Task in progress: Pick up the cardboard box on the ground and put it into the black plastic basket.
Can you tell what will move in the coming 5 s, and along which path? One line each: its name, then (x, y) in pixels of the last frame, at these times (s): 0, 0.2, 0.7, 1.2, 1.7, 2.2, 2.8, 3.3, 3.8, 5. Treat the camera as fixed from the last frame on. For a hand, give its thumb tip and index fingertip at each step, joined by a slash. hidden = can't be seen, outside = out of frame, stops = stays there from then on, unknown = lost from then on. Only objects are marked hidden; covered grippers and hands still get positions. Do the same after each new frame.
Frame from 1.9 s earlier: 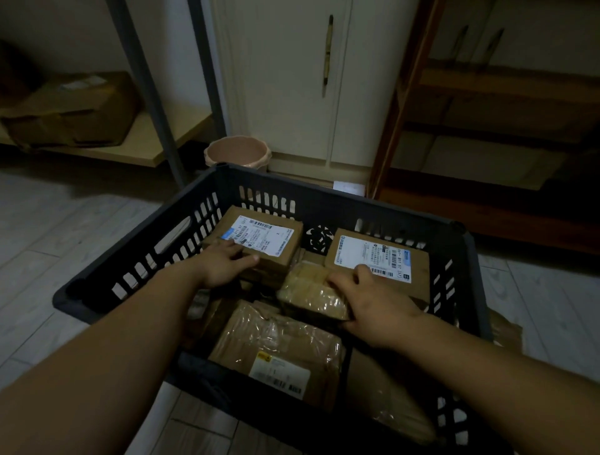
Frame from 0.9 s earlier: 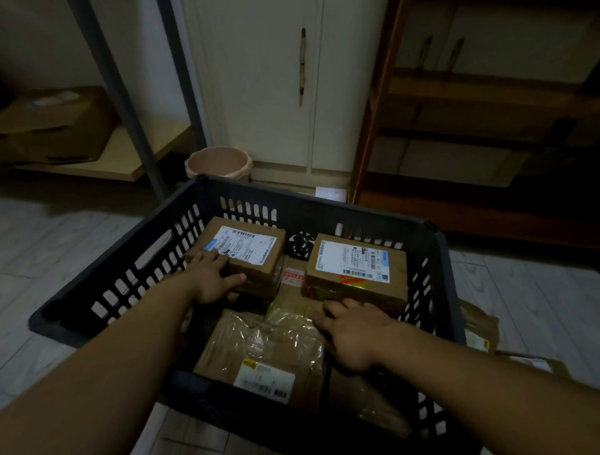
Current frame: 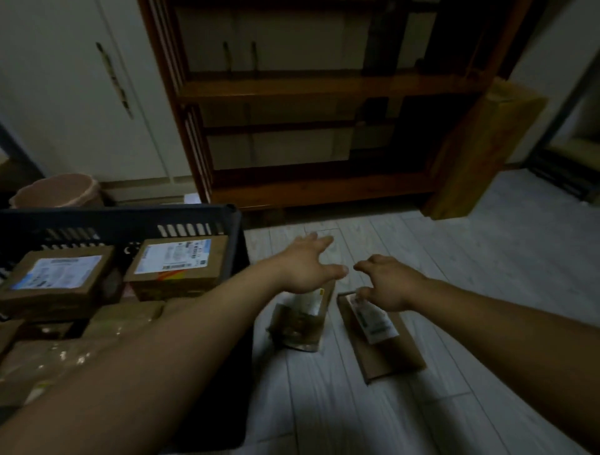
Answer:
flat cardboard box with red-stamped label: (380, 335) (380, 335) (375, 328) (377, 274) (312, 167) (263, 153) (186, 125) (105, 212) (146, 252) (166, 318)
left hand: (347, 265)/(330, 234) (365, 299)/(343, 281) (373, 336)/(354, 334) (358, 292)/(348, 268) (266, 205)/(260, 161) (166, 168)/(156, 150) (97, 160)/(73, 121) (17, 227)/(12, 198) (80, 270)/(50, 229) (130, 334)/(137, 303)
right hand: (352, 287)/(352, 259) (381, 306)/(381, 284) (385, 341)/(405, 321) (392, 297)/(405, 273) (327, 214)/(351, 177) (332, 124)/(349, 115) (249, 169)/(277, 117) (153, 236)/(164, 197) (181, 243)/(192, 207) (150, 340)/(181, 311)

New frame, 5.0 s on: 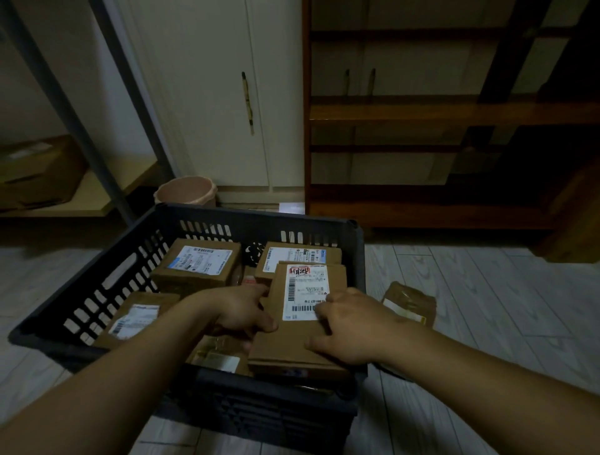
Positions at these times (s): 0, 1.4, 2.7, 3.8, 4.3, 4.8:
flat cardboard box with red-stamped label: (300, 317) (292, 331) (295, 326) stops
crumpled taped box with white and yellow label: (408, 314) (408, 314) (415, 328) (453, 312) (490, 165) (433, 145)
left hand: (276, 326)/(278, 299) (273, 357)/(288, 292) (422, 327)/(398, 284) (447, 331)/(427, 319) (451, 183)/(429, 168) (406, 175)/(398, 139)
right hand: (301, 336)/(316, 314) (298, 377)/(292, 317) (461, 317)/(463, 295) (469, 332)/(478, 316) (489, 224)/(544, 179) (427, 177)/(447, 142)

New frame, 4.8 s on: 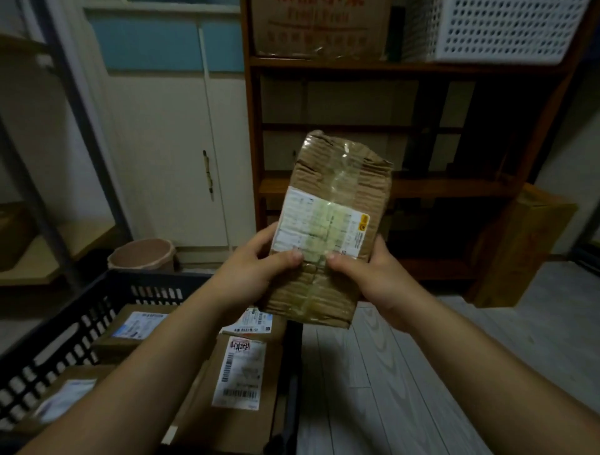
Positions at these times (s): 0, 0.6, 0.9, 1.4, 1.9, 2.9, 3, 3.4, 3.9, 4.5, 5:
crumpled taped box with white and yellow label: (324, 230) (348, 221) (300, 227) (207, 249) (123, 252) (157, 245) (163, 248) (154, 255) (140, 280) (143, 305) (150, 305)
left hand: (302, 254)/(300, 226) (304, 262)/(285, 229) (241, 235)/(224, 213) (146, 258)/(133, 227) (59, 257)/(60, 241) (107, 251)/(104, 233) (116, 249)/(110, 232) (111, 251)/(106, 236) (104, 280)/(106, 263) (119, 324)/(113, 293) (126, 317)/(131, 295)
right hand: (324, 253)/(343, 224) (381, 222)/(403, 222) (347, 236)/(355, 218) (258, 254)/(271, 240) (181, 266)/(213, 248) (188, 255)/(218, 238) (192, 257)/(220, 241) (168, 278)/(211, 251) (151, 306)/(189, 269) (157, 319)/(195, 287) (160, 321)/(195, 292)

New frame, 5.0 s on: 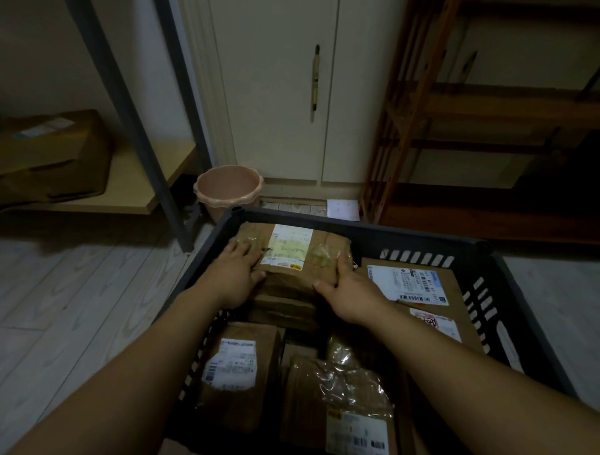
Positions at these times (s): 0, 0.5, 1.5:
left hand: (265, 268)/(260, 240) (281, 273)/(283, 239) (270, 347)/(282, 268)
right hand: (314, 279)/(343, 244) (384, 309)/(383, 263) (375, 359)/(384, 299)

